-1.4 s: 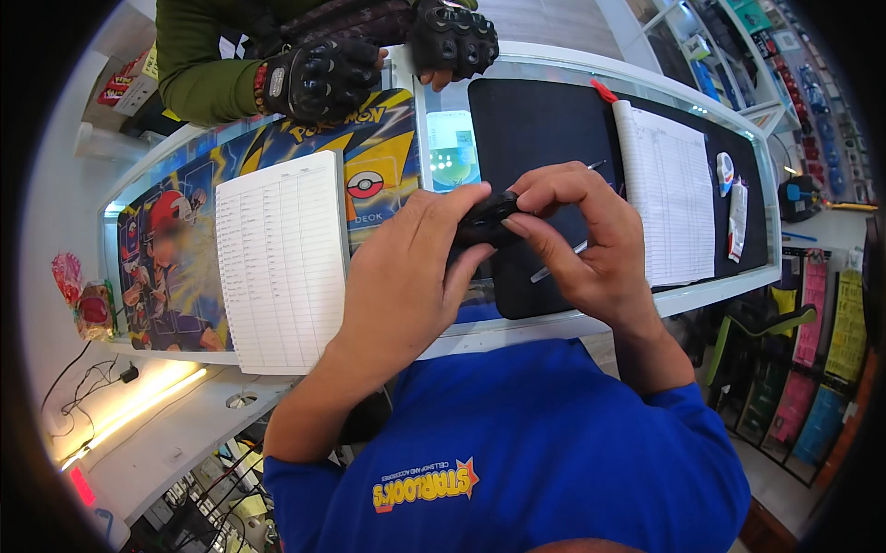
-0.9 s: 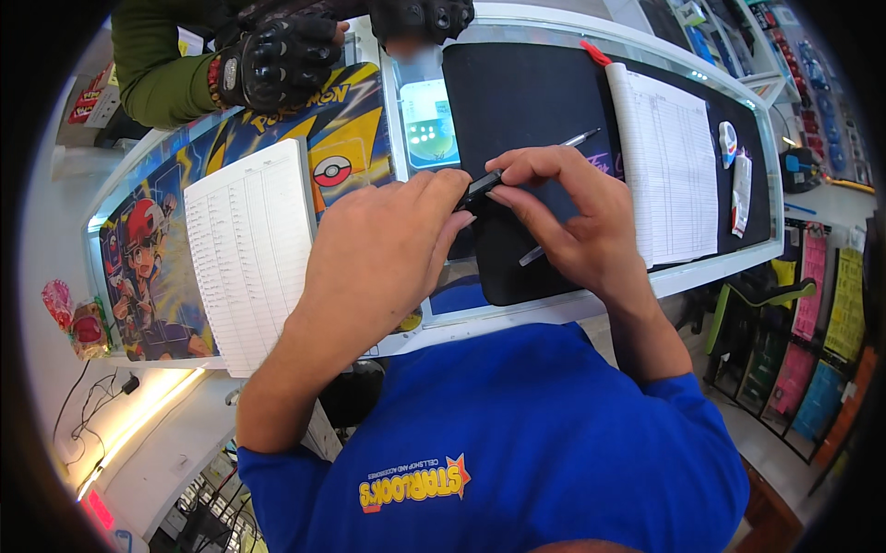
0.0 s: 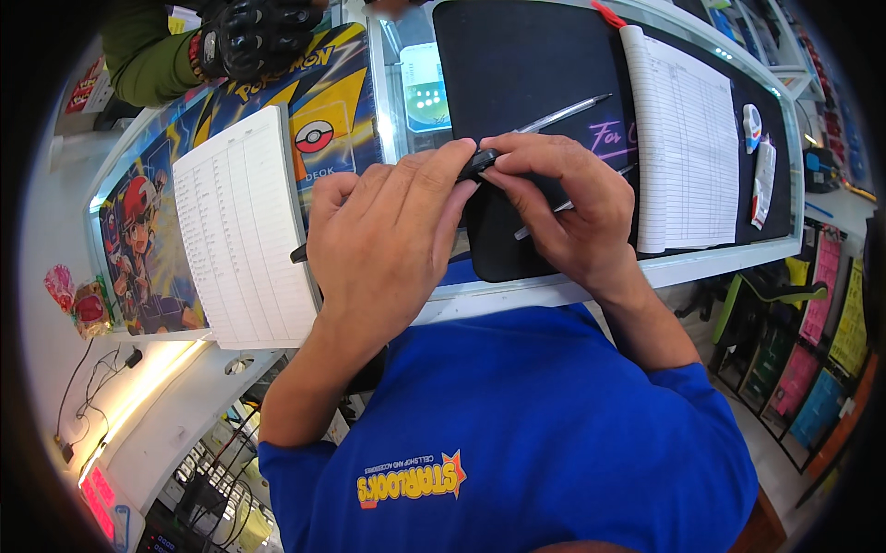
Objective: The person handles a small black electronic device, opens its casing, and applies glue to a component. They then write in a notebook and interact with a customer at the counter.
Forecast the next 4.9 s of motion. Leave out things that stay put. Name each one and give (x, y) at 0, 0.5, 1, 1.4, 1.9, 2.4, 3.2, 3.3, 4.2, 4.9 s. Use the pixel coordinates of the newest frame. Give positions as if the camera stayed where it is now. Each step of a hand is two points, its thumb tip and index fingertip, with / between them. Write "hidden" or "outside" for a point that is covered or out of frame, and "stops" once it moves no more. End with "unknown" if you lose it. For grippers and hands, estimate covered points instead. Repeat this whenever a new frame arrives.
black smartphone: (472, 165) (477, 161) (475, 161) (476, 162) (477, 164) (474, 188) (443, 185) (460, 177) (488, 173) (498, 169)
left hand: (460, 192)/(464, 145) (454, 189)/(464, 149) (464, 186)/(465, 144) (464, 186)/(465, 144) (462, 185)/(467, 149) (461, 207)/(469, 172) (447, 200)/(452, 176) (465, 190)/(471, 166) (473, 185)/(490, 155) (481, 186)/(498, 172)
right hand: (497, 177)/(506, 162) (498, 175)/(507, 161) (499, 174)/(509, 164) (493, 181)/(505, 166) (497, 180)/(506, 165) (755, 142)/(764, 122) (687, 157)/(660, 133) (585, 176)/(554, 167) (535, 171)/(504, 204) (532, 171)/(516, 205)

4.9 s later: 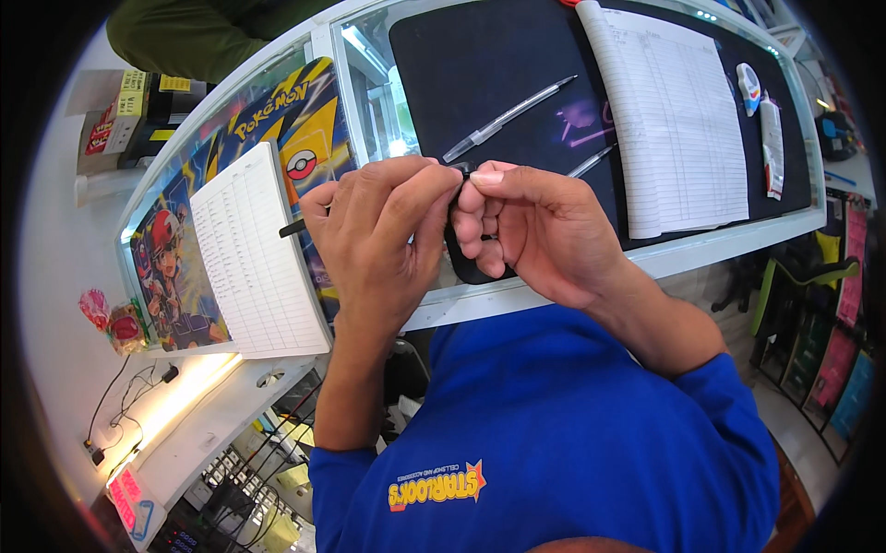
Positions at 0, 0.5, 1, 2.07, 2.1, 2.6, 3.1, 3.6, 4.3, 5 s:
black smartphone: (455, 171) (453, 171) (454, 168) (452, 174) (452, 174) (453, 171) (451, 170) (450, 171) (303, 213) (305, 216)
left hand: (447, 190)/(452, 174) (432, 191)/(445, 176) (429, 193)/(448, 178) (436, 196)/(453, 183) (437, 197)/(454, 183) (437, 189)/(453, 178) (436, 190)/(451, 182) (440, 188)/(452, 181) (443, 172)/(448, 171) (447, 168)/(450, 161)
right hand: (491, 169)/(476, 204) (489, 169)/(470, 207) (488, 171)/(465, 208) (486, 206)/(484, 182) (486, 208)/(483, 183) (482, 206)/(481, 183) (495, 191)/(490, 163) (496, 173)/(478, 151) (486, 168)/(490, 159) (481, 154)/(484, 143)

